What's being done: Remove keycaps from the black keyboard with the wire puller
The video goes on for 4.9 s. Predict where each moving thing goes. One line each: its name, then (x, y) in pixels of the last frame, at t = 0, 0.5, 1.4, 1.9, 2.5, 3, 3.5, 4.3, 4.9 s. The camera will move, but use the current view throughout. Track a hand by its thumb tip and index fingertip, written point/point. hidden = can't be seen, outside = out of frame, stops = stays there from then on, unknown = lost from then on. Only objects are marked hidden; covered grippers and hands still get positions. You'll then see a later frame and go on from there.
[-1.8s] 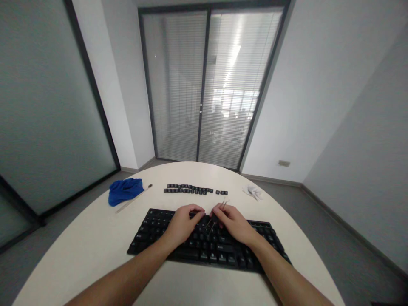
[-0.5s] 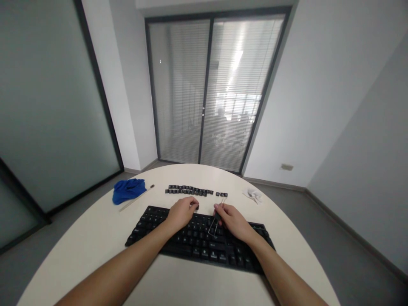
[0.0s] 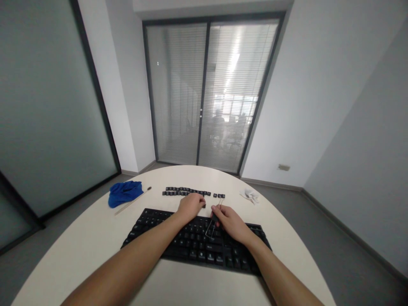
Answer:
wire keycap puller: (215, 217) (215, 217) (221, 204) (213, 211) (211, 209) (213, 209) (211, 212) (221, 201) (215, 214)
left hand: (205, 203)/(205, 205) (207, 198)/(208, 199) (201, 208)/(205, 204) (200, 223)/(207, 218) (202, 226)/(206, 223) (206, 226)/(208, 224) (203, 220)/(207, 222) (202, 214)/(205, 212) (202, 212)/(201, 207)
right hand: (212, 205)/(213, 218) (212, 205)/(213, 218) (219, 198)/(219, 209) (207, 212)/(207, 218) (206, 210)/(207, 218) (212, 202)/(210, 211) (210, 207)/(206, 215) (223, 197)/(217, 203) (204, 215)/(203, 212)

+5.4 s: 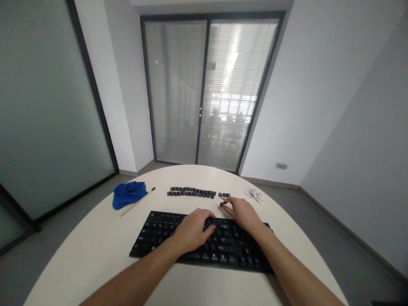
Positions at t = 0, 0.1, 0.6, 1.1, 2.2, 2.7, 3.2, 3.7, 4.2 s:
wire keycap puller: (227, 202) (227, 201) hidden hidden (235, 210) (232, 212) stops
small black keycap: (221, 205) (220, 202) (217, 197) stops
left hand: (213, 227)/(215, 220) (213, 226)/(215, 220) (213, 226)/(215, 220) (213, 227)/(215, 221) (214, 233)/(218, 224) (214, 232)/(217, 224) (219, 228)/(220, 225) stops
right hand: (224, 205)/(225, 203) (223, 203)/(224, 201) (221, 198)/(221, 196) (219, 198)/(219, 195) (224, 207)/(229, 214) (220, 209)/(224, 219) (227, 200)/(224, 213) stops

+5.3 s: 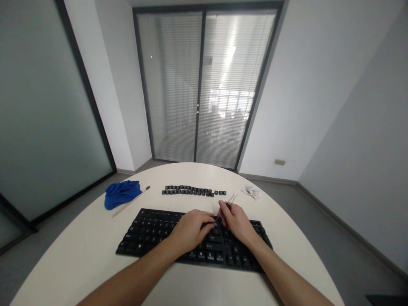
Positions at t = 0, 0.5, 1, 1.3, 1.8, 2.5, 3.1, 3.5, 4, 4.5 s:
wire keycap puller: (226, 207) (228, 205) (234, 202) (226, 213) (230, 206) (223, 194) (221, 193) (238, 183) (242, 200) (233, 207)
wide black keycap: hidden hidden (213, 215) (211, 213) (218, 206) (218, 198) stops
left hand: (214, 226)/(219, 224) (213, 222)/(217, 223) (210, 216)/(212, 216) (208, 213)/(211, 214) (209, 219)/(211, 217) (208, 224)/(211, 221) (208, 224)/(211, 221) (214, 234)/(217, 221) (213, 232)/(216, 225) (213, 232)/(217, 226)
right hand: (220, 201)/(219, 216) (222, 197)/(219, 211) (230, 196)/(224, 205) (215, 210)/(213, 209) (222, 208)/(222, 205) (222, 200)/(222, 197) (219, 198)/(220, 194) (231, 181)/(228, 188) (234, 195)/(230, 198) (224, 207)/(225, 214)

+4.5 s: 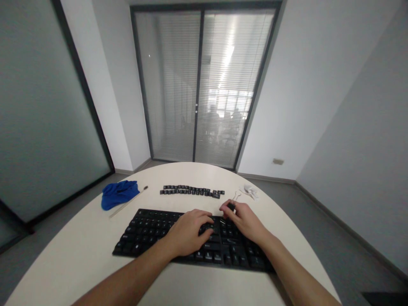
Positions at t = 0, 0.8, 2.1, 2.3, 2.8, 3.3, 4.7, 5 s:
wire keycap puller: (231, 207) (227, 213) (231, 207) (235, 205) (226, 212) (226, 213) (231, 206) (238, 200)
small black keycap: hidden hidden hidden hidden hidden hidden (220, 203) (231, 202)
left hand: (211, 231)/(215, 225) (211, 231)/(215, 224) (214, 233)/(219, 226) (214, 231)/(217, 222) (210, 224)/(214, 220) (210, 223)/(216, 219) (210, 225)/(212, 222) (210, 233)/(212, 228)
right hand: (222, 206)/(222, 214) (219, 214)/(222, 222) (223, 207)/(226, 217) (226, 204)/(226, 212) (216, 213)/(213, 220) (216, 214)/(214, 220) (223, 207)/(223, 203) (233, 204)/(233, 202)

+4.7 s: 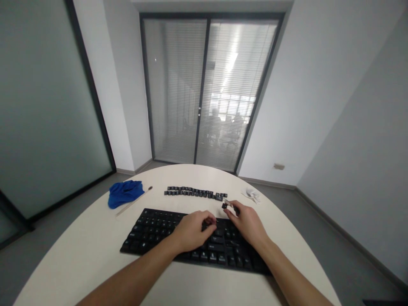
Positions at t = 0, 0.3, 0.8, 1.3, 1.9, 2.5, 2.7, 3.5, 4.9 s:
black keyboard: (201, 240) (201, 240) (201, 240) (201, 240) (201, 240) (197, 240) (185, 238) stops
wire keycap puller: (235, 208) (241, 203) (227, 195) (225, 194) (239, 194) (240, 211) (239, 211) (235, 212) (223, 212)
small black keycap: (224, 206) (234, 205) (225, 200) stops
left hand: (215, 226)/(216, 223) (214, 235)/(217, 230) (214, 234)/(216, 231) (214, 234)/(216, 232) (217, 237)/(220, 233) (207, 234)/(213, 233) (207, 234)/(213, 233) (207, 234)/(212, 234) (213, 229)/(214, 225)
right hand: (226, 209)/(226, 205) (236, 207)/(236, 205) (228, 202)/(229, 199) (227, 201)/(227, 198) (233, 192)/(232, 199) (229, 211)/(231, 216) (230, 210)/(232, 218) (226, 212)/(229, 219) (219, 211)/(219, 222)

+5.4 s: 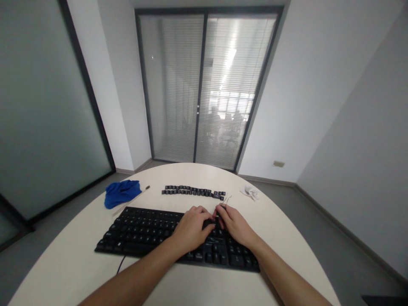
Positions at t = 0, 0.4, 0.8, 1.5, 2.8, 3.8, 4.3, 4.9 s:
wire keycap puller: (221, 211) (222, 210) (226, 209) (226, 213) (227, 216) (229, 216) (228, 214) (230, 210)
left hand: (214, 226)/(215, 221) (215, 223)/(215, 222) (213, 222)/(214, 221) (211, 222)/(214, 225) (211, 217)/(212, 224) (210, 218)/(212, 225) (210, 219)/(212, 217) (207, 214)/(208, 209)
right hand: (217, 205)/(214, 217) (220, 203)/(215, 212) (220, 207)/(214, 216) (219, 214)/(211, 218) (218, 219)/(211, 219) (220, 217)/(213, 215) (219, 215)/(212, 216) (223, 208)/(216, 215)

